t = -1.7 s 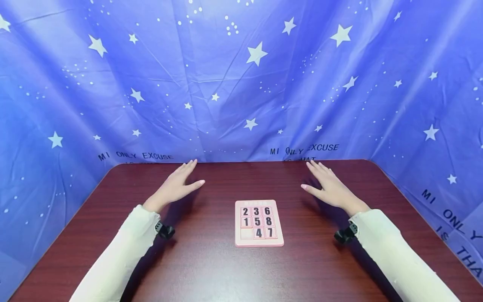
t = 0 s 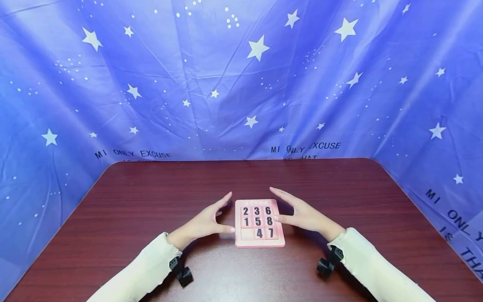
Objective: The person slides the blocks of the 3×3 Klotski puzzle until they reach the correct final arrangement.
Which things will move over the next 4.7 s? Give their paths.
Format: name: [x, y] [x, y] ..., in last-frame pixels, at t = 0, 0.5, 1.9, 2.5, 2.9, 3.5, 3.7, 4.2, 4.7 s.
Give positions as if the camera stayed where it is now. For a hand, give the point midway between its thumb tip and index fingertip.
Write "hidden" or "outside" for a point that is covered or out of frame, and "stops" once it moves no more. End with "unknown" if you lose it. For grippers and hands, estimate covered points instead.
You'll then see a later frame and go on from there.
pink number 1 tile: [246, 222] [246, 222] [246, 222] [246, 222] [247, 224] [246, 226] [247, 225] [247, 230] [247, 234]
left hand: [236, 212] [240, 219] [243, 223] stops
right hand: [276, 205] [265, 210] [251, 225] [253, 224] [253, 225] [253, 227] [253, 226] [255, 229] [255, 230]

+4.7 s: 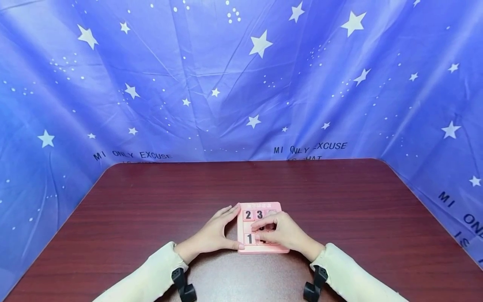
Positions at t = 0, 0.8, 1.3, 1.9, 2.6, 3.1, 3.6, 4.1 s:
pink number 2 tile: [248, 215] [248, 215] [248, 215] [247, 215] [248, 220] [249, 226] stops
right hand: [258, 235] [257, 218] [255, 216] [255, 215] [256, 219] [256, 225] [258, 216] [265, 211]

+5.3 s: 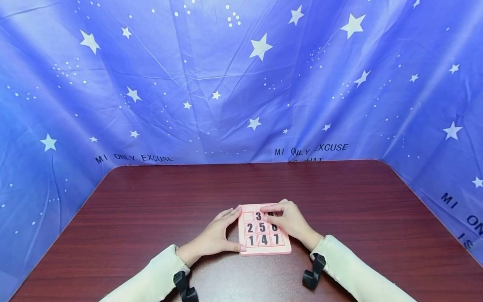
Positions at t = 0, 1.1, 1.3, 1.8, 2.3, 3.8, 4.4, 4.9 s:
right hand: [266, 215] [256, 217] [256, 217] [255, 217] [263, 214] [278, 216] [279, 216] [274, 216]

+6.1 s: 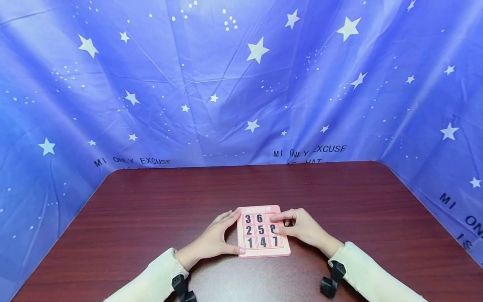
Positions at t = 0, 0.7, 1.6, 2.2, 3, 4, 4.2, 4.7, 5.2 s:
pink number 8 tile: [273, 229] [274, 229] [273, 228] [273, 226] [272, 221] stops
right hand: [276, 227] [278, 228] [277, 229] [278, 227] [276, 221] [277, 218] [277, 218] [279, 228] [281, 237]

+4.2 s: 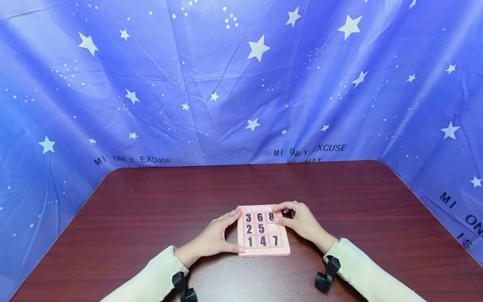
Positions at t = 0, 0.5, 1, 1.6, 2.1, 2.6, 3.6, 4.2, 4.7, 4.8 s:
pink number 7 tile: [275, 241] [275, 241] [275, 241] [275, 241] [275, 237] [274, 232] [273, 229] stops
right hand: [277, 217] [280, 227] [281, 236] [282, 240] [281, 239] [279, 234] [278, 231] [270, 241] [264, 243] [264, 243]

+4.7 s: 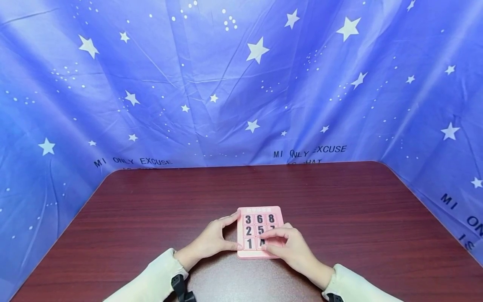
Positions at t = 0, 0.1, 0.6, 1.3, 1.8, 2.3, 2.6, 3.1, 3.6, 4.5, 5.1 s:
pink number 4 tile: [263, 243] [262, 243] [263, 244] [262, 243] [263, 244] [263, 243] [263, 243] [263, 243] [265, 243] [272, 242] [276, 242]
right hand: [264, 244] [263, 245] [264, 245] [268, 246] [266, 244] [263, 246] [262, 245] [263, 245] [265, 246] [271, 245] [275, 244]

